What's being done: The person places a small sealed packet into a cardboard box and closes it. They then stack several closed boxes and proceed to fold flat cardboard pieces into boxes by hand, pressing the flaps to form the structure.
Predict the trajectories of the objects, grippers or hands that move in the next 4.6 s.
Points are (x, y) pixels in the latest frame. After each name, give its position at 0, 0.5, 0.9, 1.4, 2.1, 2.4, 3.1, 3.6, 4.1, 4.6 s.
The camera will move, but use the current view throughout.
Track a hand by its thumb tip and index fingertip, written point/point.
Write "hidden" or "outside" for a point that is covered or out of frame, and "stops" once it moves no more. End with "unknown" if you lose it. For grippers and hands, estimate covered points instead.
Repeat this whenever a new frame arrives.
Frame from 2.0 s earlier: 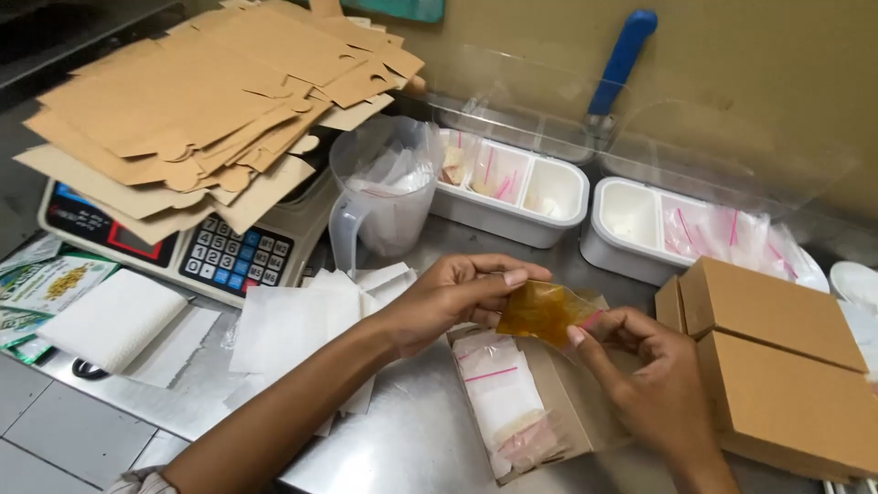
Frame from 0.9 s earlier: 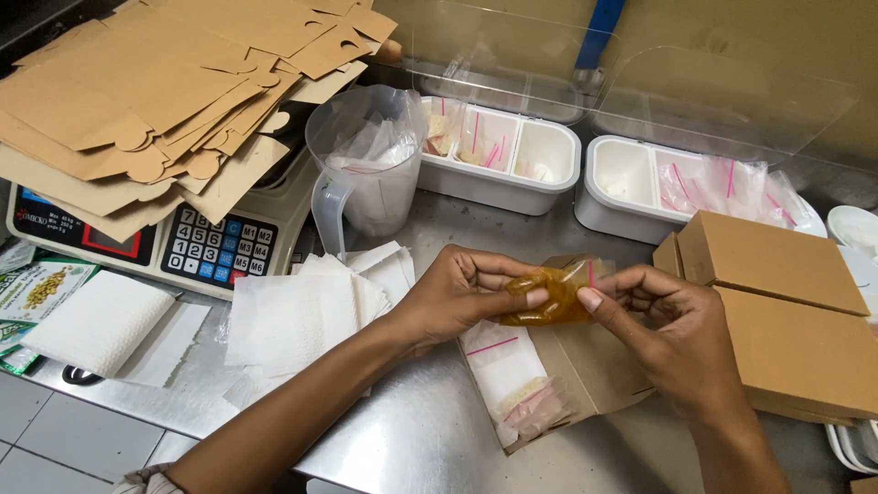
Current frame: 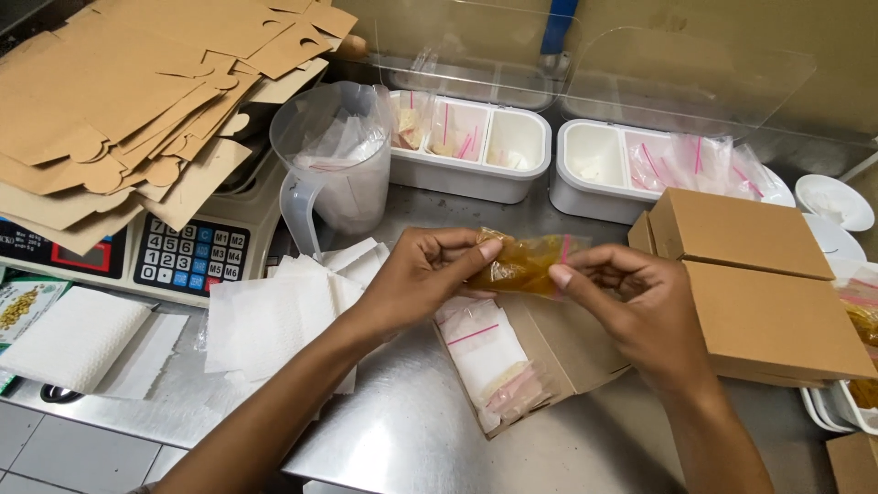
small sealed packet of amber sauce: (525, 265) (525, 276) (500, 345) (479, 344) (503, 372) stops
brown cardboard box with hinged lid: (527, 350) (527, 350) (525, 345) (507, 346) (524, 343) (542, 346) (538, 343) (542, 339) (546, 351) (548, 346)
pile of white paper sheets: (285, 316) (285, 316) (285, 316) (285, 316) (285, 316) (285, 316) (285, 316) (283, 341) (286, 385) (286, 385)
left hand: (501, 249)/(513, 244) (490, 250)/(500, 277) (491, 268)/(493, 268) (489, 269)/(491, 289) (486, 269)/(465, 295) (487, 273)/(473, 289) (477, 307)/(486, 297) (487, 307)/(482, 281) (522, 373)/(491, 283) (532, 415)/(471, 281)
right hand: (553, 276)/(556, 269) (563, 280)/(563, 269) (522, 334)/(502, 323) (490, 353)/(481, 344) (560, 388)/(547, 337) (627, 445)/(609, 426) (641, 346)/(614, 347) (615, 374)/(622, 344) (634, 365)/(628, 337) (631, 355)/(620, 350)

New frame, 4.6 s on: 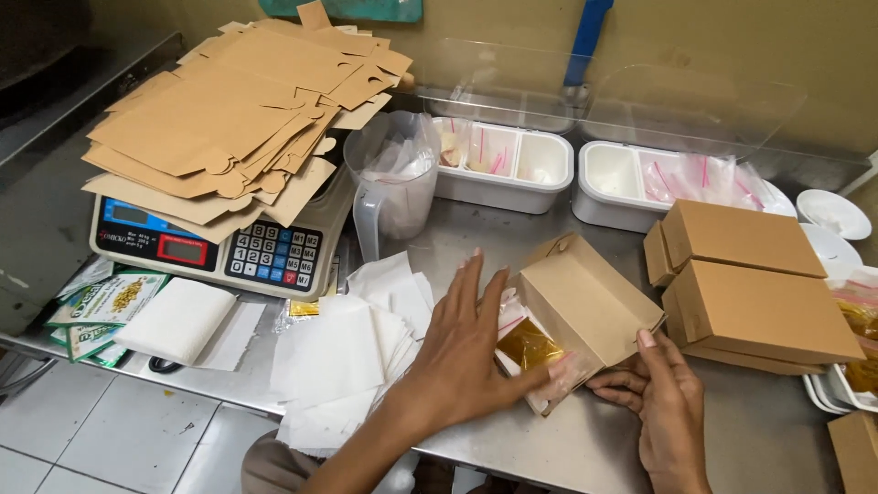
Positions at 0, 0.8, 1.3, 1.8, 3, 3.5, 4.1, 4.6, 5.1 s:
brown cardboard box with hinged lid: (569, 324) (553, 336) (531, 341) (525, 343) (558, 350) (626, 404) (772, 426) (759, 414) (759, 414)
pile of white paper sheets: (346, 351) (346, 351) (346, 351) (346, 351) (346, 351) (346, 351) (346, 351) (346, 351) (348, 333)
left hand: (558, 374)/(504, 268) (559, 435)/(495, 314) (555, 418)/(499, 303) (553, 405)/(494, 299) (529, 379)/(496, 305) (558, 442)/(576, 396) (681, 450)/(725, 413) (600, 461)/(591, 429) (367, 405)/(367, 350)
right hand: (641, 335)/(632, 333) (591, 393)/(606, 340) (584, 405)/(585, 350) (577, 413)/(575, 349) (600, 418)/(579, 365) (672, 467)/(672, 424) (798, 487)/(826, 458) unknown

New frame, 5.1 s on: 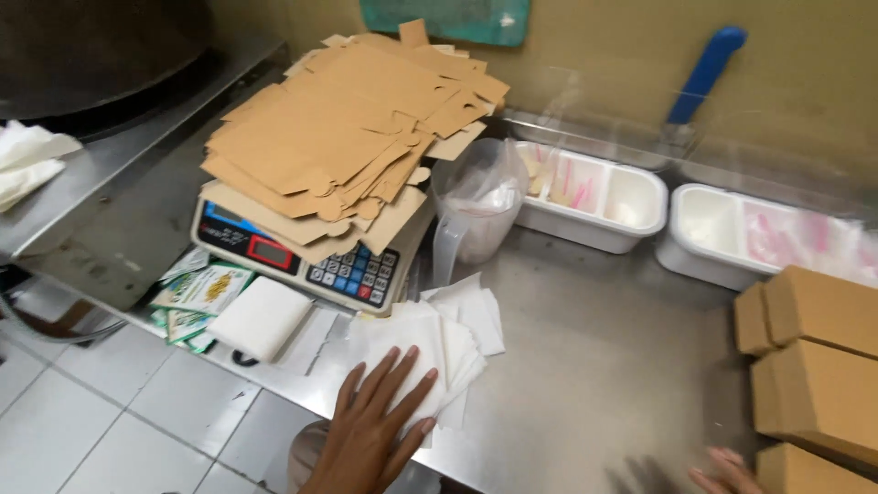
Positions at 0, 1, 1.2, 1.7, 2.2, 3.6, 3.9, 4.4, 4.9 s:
stack of closed brown boxes: (816, 310) (845, 316) (839, 312) (714, 235) (313, 0) (278, 80) (278, 75) (265, 64) hidden
left hand: (430, 423)/(437, 371) outside/(781, 313) outside/(782, 303) (732, 230)/(677, 217) (257, 103)/outside (259, 127)/(260, 106) (255, 86)/(217, 63) (251, 102)/(215, 74) (461, 405)/(491, 385)
right hand: outside/(698, 458) outside outside (821, 208)/(794, 200) outside (227, 27)/(262, 45) (266, 34)/(292, 37) (303, 40)/(280, 4) outside

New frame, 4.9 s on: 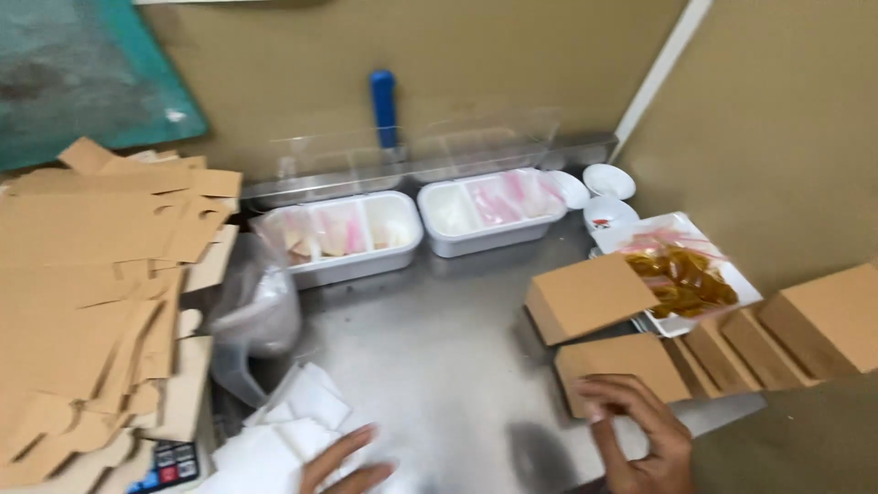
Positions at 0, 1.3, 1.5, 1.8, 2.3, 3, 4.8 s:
stack of closed brown boxes: (590, 298) (566, 298) (522, 307) (497, 320) (511, 320) (337, 245) outside
left hand: (349, 486)/(369, 441) (566, 307)/(528, 292) (522, 318)/(489, 304) (495, 329)/(462, 317) (493, 334)/(460, 321) outside/(121, 290) outside
right hand: (597, 400)/(578, 394) (609, 350)/(603, 310) (600, 336)/(588, 301) (527, 313)/(528, 279) (548, 312)/(552, 294) (415, 191)/(403, 176) (342, 375)/(322, 353)

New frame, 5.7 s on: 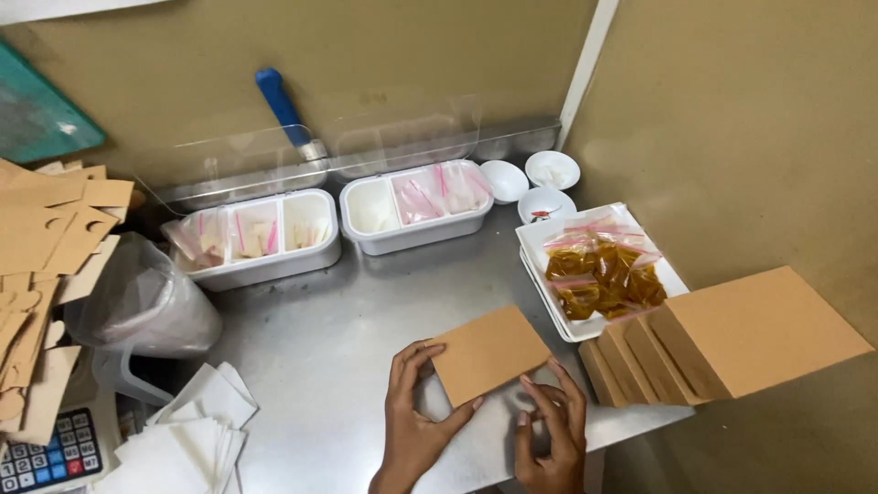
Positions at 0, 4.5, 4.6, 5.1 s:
brown cardboard box with hinged lid: (486, 354) outside stops
flat die-cut cardboard box blank: hidden (111, 401) (235, 406) (394, 409)
left hand: (478, 400)/(445, 350) outside (72, 256)/(86, 251) (263, 318)/(296, 317)
right hand: (528, 414)/(522, 381) (431, 369)/(428, 330) (439, 350)/(424, 320) (488, 390)/(491, 359)

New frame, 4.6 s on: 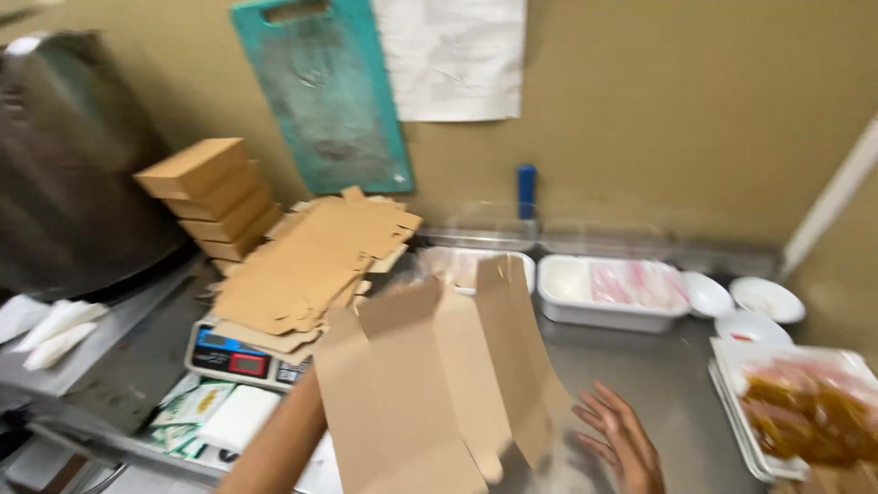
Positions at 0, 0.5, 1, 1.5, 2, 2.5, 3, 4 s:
flat die-cut cardboard box blank: (439, 384) (550, 456) (530, 442) (515, 426) stops
left hand: (397, 247)/(403, 246) (471, 332)/(489, 343) (582, 472)/(573, 423) (580, 482)/(594, 434) (576, 467)/(590, 439) (572, 464)/(589, 433) (575, 462)/(590, 432) (577, 458)/(589, 429)
right hand: (612, 417)/(598, 388) (655, 481)/(661, 456) outside/(633, 464) outside/(600, 480) (620, 443)/(628, 446) (594, 484)/(610, 481) outside (608, 466)/(617, 467)

